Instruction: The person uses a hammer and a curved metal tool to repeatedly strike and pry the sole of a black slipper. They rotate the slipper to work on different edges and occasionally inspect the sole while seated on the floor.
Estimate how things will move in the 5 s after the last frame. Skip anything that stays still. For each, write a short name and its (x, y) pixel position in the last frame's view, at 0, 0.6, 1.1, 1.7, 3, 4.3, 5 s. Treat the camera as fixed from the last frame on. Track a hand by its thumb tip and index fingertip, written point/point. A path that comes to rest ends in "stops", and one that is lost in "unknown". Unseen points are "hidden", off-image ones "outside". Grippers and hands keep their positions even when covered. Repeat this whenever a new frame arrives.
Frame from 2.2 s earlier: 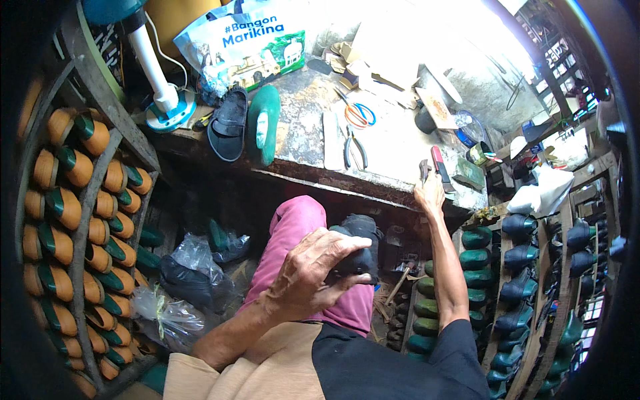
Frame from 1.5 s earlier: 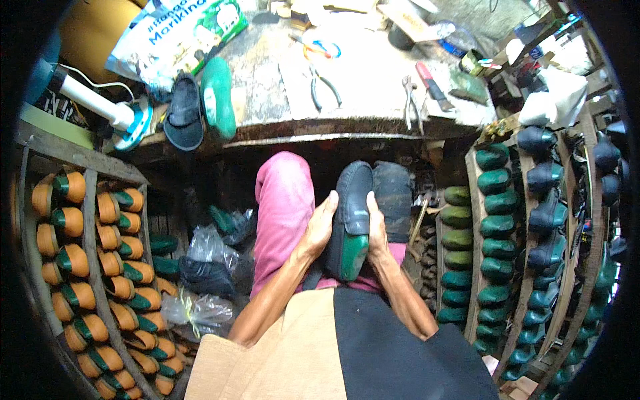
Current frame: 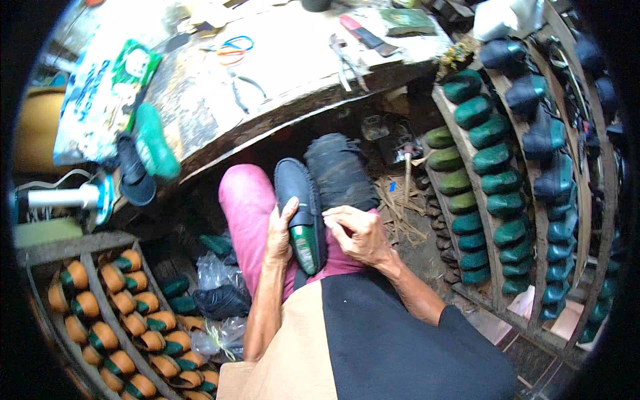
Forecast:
black loafer on a green shoe last: (300, 215) (294, 214) (294, 211) (293, 213) (300, 211) (289, 208) (291, 199)
wooden-handled cobbler's hammer: (408, 170) (407, 170) (398, 167) (386, 207) (418, 159) (361, 162) (368, 183)
left hand: (294, 200)/(298, 196) (313, 206)/(289, 192) (320, 203)/(300, 192) (309, 213)/(304, 200) (313, 200)/(292, 185) (295, 167)/(290, 177) (279, 155)/(275, 157)
right hand: (332, 225)/(332, 222) (398, 189)/(402, 193) (398, 179)/(396, 190) (377, 216)/(384, 208) (430, 164)/(408, 193) (366, 172)/(386, 176) (370, 198)/(378, 203)

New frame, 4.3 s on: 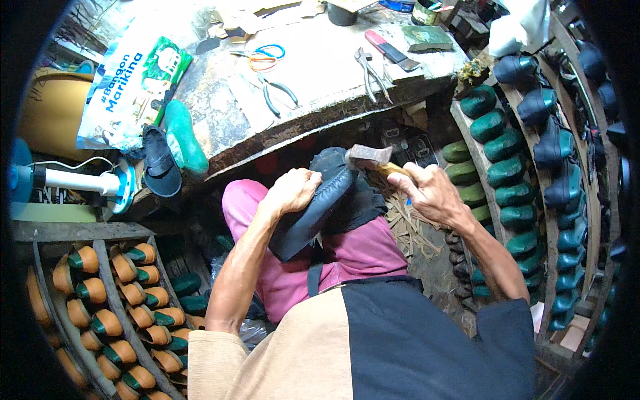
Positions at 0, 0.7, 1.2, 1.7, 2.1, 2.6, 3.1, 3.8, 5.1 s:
black loafer on a green shoe last: (312, 212) (315, 202) (320, 187) (317, 219) (311, 221) (326, 221) (333, 217) (341, 213) (325, 223)
wooden-handled cobbler's hammer: (385, 168) (391, 189) (395, 245) (397, 220) (375, 215) (422, 213) (398, 215) (410, 208) (413, 222)
left hand: (320, 173)/(314, 183) (306, 159)/(301, 162) (330, 197)/(319, 163) (328, 244)/(321, 211) (324, 244)/(313, 213) (337, 245)/(332, 214) (347, 239)/(343, 209) (353, 230)/(348, 202) (344, 240)/(333, 211)
right hand: (391, 177)/(408, 183) (392, 203)/(399, 209) (385, 253)/(387, 249) (393, 235)/(382, 250) (383, 230)/(379, 246) (417, 226)/(399, 227) (401, 234)/(409, 233) (414, 213)/(427, 215) (409, 226)/(409, 232)

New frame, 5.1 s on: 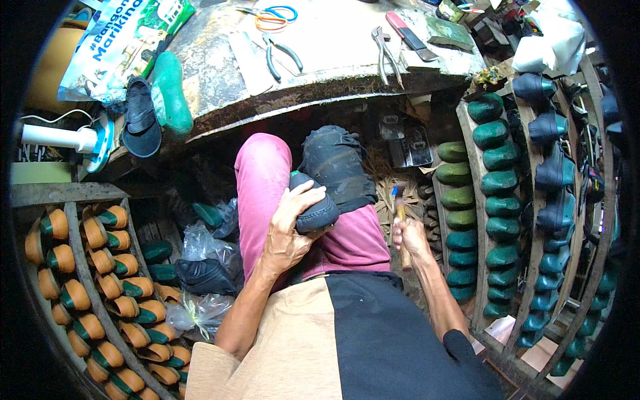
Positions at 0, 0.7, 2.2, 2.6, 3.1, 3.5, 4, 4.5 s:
black loafer on a green shoe last: (313, 204) (310, 202) (317, 196) (295, 204) (309, 202) (311, 202) (309, 195) (304, 193)
wooden-handled cobbler's hammer: (401, 215) (428, 160) (422, 171) stops
left hand: (330, 226)/(324, 193) (323, 233)/(294, 167) (283, 164)/(305, 148) (301, 178)/(291, 168) (287, 166)/(307, 168) (280, 170)/(304, 174) (283, 164)/(302, 165) (283, 177)/(291, 166)
right hand: (396, 218)/(395, 225) (424, 165)/(433, 157) (355, 185)/(327, 181) (320, 181)/(306, 165) (319, 171)/(321, 162) (324, 162)/(309, 170) (324, 159)/(310, 165) (319, 180)/(311, 180)

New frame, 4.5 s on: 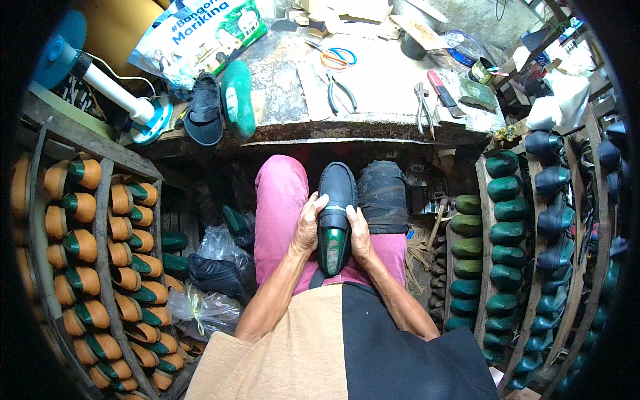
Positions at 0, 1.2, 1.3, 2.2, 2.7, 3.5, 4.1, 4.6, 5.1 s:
black loafer on a green shoe last: (335, 216) (341, 223) (341, 221) (354, 221) (356, 219) (355, 226) (356, 230) (354, 227) (359, 221)
curved metal lasting pliers: (423, 108) (422, 142) (419, 148) (389, 207) (384, 217) (388, 222) (385, 225) (382, 233) (409, 253)
left hand: (321, 197)/(327, 191) (347, 214)/(336, 175) (346, 214)/(337, 174) (368, 220)/(353, 178) (368, 218)/(354, 180) (361, 199)/(362, 180) (362, 199)/(364, 192) (376, 202)/(372, 188) (388, 210)/(378, 190)
right hand: (351, 207)/(342, 207) (416, 144)/(414, 149) (412, 156)/(409, 163) (396, 224)/(416, 224) (386, 229)/(401, 241) (390, 234)/(399, 247) (385, 238)/(393, 258) (378, 242)/(378, 263) (407, 267)/(405, 276)

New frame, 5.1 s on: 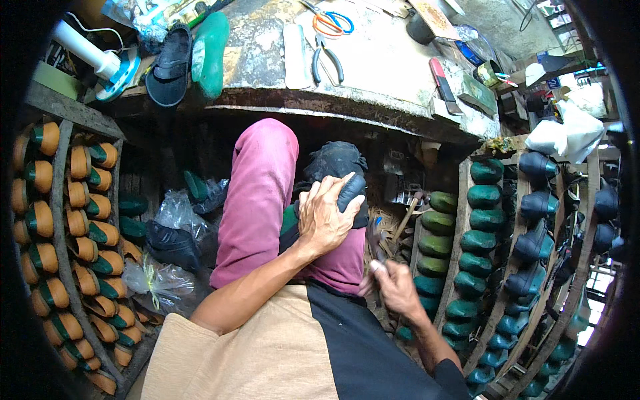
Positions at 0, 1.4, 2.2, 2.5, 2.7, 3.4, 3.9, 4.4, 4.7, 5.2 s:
curved metal lasting pliers: (375, 250) (400, 179) (356, 200) (351, 197) (373, 171) (406, 57) (390, 55) (362, 53) (357, 61) (373, 161)
left hand: (360, 201)/(352, 176) (359, 199)/(347, 177) (351, 202)/(341, 188) (354, 195)/(341, 186) (357, 194)/(342, 181) (345, 185)/(341, 166) (339, 178)/(337, 162) (342, 184)/(342, 169) (343, 183)/(340, 167) (356, 196)/(348, 173)
right hand: (371, 265)/(368, 274) (383, 203)/(383, 215) (359, 219)/(374, 225) (355, 213)/(373, 221) (366, 197)/(376, 215) (384, 76)/(388, 77) (400, 74)/(391, 64) (366, 71)/(369, 71) (366, 74)/(369, 66) (359, 185)/(363, 190)

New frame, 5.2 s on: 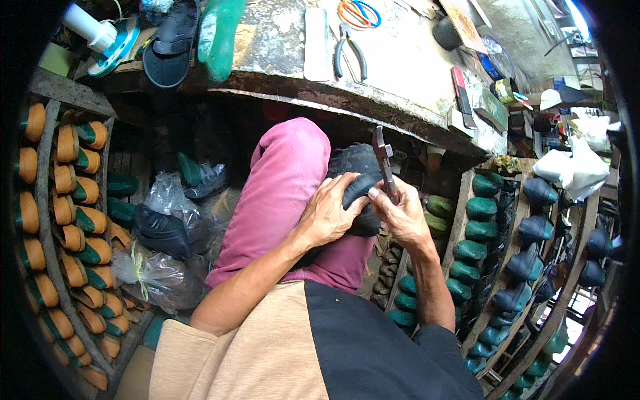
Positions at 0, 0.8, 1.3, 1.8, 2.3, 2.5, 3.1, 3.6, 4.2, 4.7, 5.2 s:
black loafer on a green shoe last: (342, 208) (340, 210) (325, 214) (324, 216) (322, 214) (318, 216) (318, 208) (319, 195) (319, 195) (319, 195) (311, 193)
curved metal lasting pliers: (386, 168) (382, 173) (379, 205) (365, 206) (390, 210) (357, 204) (356, 232) (387, 245) (401, 223) (397, 217) (388, 221)
left hand: (364, 201)/(357, 175) (362, 201)/(353, 175) (357, 189)/(349, 173) (358, 193)/(352, 174) (352, 197)/(347, 179) (351, 197)/(348, 174) (340, 200)/(332, 170) (358, 215)/(387, 184) (342, 214)/(357, 182) (343, 215)/(357, 178) (345, 209)/(354, 177)
right hand: (369, 192)/(372, 196) (364, 193)/(367, 201) (356, 228)/(365, 221) (360, 227)/(368, 215) (366, 231)/(377, 218) (353, 224)/(358, 210) (351, 250)/(362, 241) (372, 252)/(370, 255) (392, 250)/(399, 247) (389, 246)/(394, 245) (379, 244)/(386, 243)

